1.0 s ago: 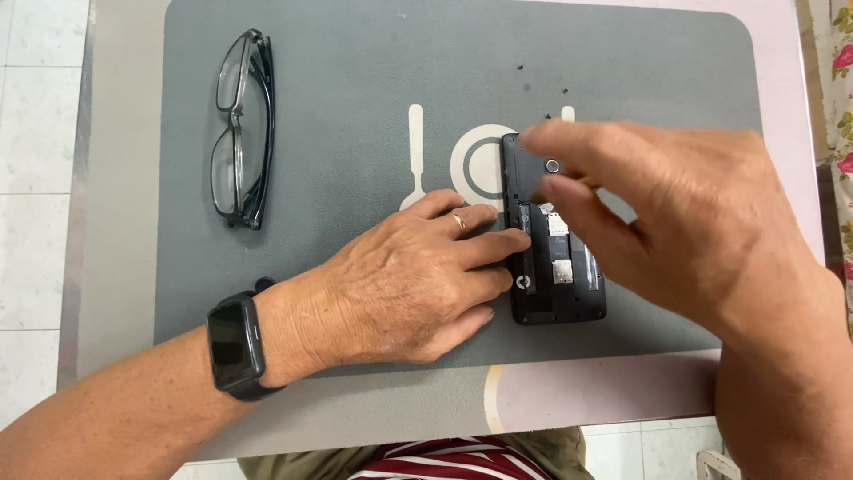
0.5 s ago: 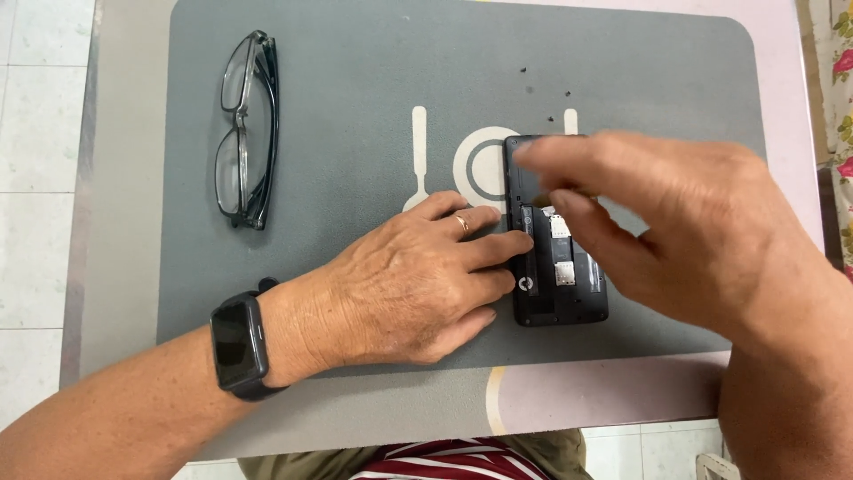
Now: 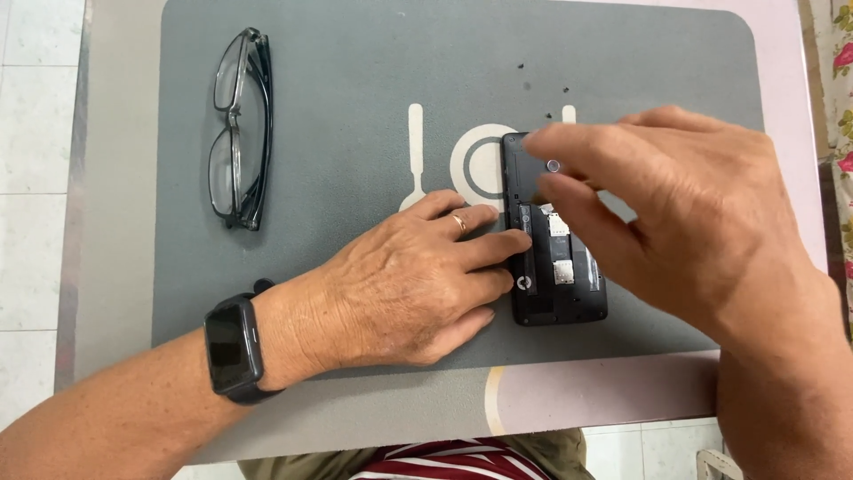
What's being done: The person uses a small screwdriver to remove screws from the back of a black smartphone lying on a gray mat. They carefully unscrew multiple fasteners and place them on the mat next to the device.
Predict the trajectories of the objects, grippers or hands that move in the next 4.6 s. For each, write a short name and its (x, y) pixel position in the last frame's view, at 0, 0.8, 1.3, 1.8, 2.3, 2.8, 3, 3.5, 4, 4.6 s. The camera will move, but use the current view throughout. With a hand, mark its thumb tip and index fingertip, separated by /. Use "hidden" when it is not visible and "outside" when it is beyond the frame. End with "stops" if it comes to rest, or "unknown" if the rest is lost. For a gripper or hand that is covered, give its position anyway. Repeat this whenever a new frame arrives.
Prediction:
small brass-colored screwdriver: (570, 176) (549, 192) (561, 188) (581, 185) (578, 186) (564, 194) (571, 180) (569, 184) (591, 184) (585, 184)
right hand: (557, 164)/(540, 149) (564, 184)/(527, 165) (568, 186)/(536, 161) (577, 174)/(540, 144) (556, 170)/(537, 150) (593, 195)/(529, 167) (566, 178)/(545, 156) (571, 181)/(540, 156) (559, 168)/(563, 150) (579, 168)/(547, 144)

